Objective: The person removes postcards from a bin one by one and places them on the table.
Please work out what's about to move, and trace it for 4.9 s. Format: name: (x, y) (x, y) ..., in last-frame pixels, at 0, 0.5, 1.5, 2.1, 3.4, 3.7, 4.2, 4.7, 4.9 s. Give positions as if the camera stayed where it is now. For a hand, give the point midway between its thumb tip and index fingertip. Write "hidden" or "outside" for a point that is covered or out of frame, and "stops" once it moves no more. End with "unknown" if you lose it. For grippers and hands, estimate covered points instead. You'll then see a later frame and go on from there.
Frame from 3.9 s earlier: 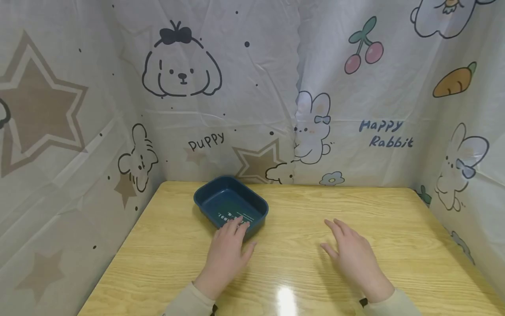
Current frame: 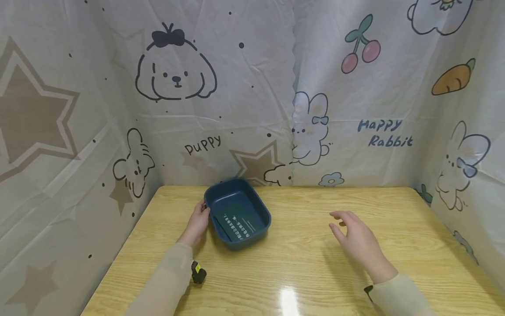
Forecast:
dark blue plastic bin: (238, 212) (244, 219) (258, 237) (263, 247) (268, 255) stops
green postcard with long text lines: (240, 223) (245, 230) (256, 252) (261, 262) (265, 269) stops
left hand: (203, 201) (210, 204) (226, 213) (231, 220) (235, 225) stops
right hand: (323, 217) (319, 218) (301, 229) (295, 232) (285, 238) (285, 239) (285, 242) (288, 240) (288, 237)

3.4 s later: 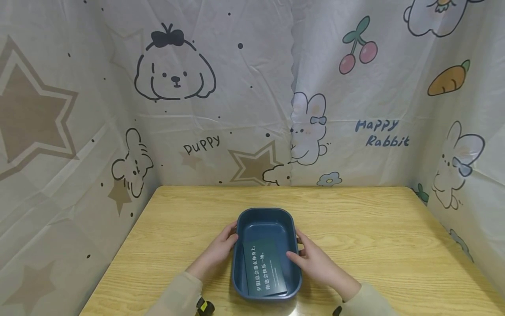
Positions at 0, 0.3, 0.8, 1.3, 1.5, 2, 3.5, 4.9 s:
right hand: (284, 237) (284, 238) (284, 241) (287, 239) (287, 236) (284, 237) (282, 241) (262, 238)

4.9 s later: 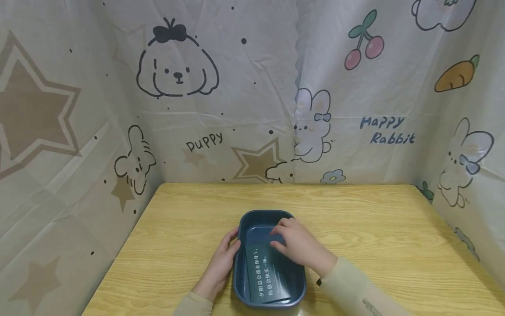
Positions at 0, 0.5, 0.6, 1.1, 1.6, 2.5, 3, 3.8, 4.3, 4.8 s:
right hand: (265, 236) (262, 244) stops

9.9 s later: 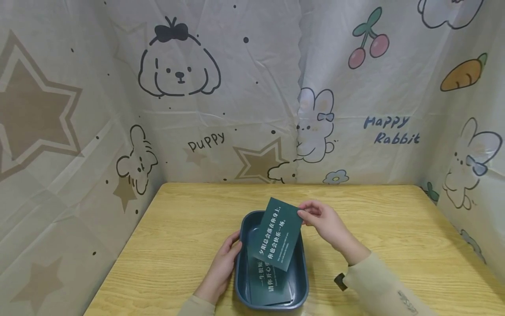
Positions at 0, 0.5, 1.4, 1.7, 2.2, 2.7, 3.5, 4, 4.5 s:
green postcard with long text lines: (278, 233) (305, 232) (332, 247) (331, 254) (331, 258) (332, 260) stops
right hand: (291, 208) (313, 203) (328, 218) (327, 225) (326, 229) (327, 233) stops

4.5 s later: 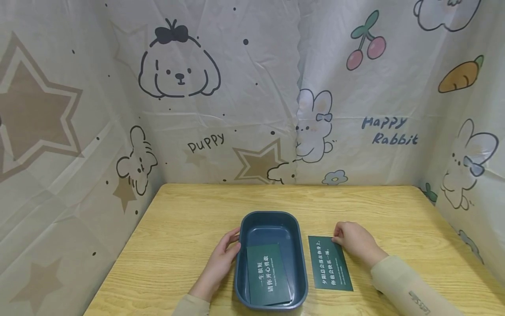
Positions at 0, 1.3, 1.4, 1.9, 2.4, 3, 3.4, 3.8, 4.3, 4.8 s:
right hand: (326, 236) (270, 230) (267, 235) (263, 249) (261, 250) (260, 250) (261, 249) (263, 246) (264, 236) (265, 231)

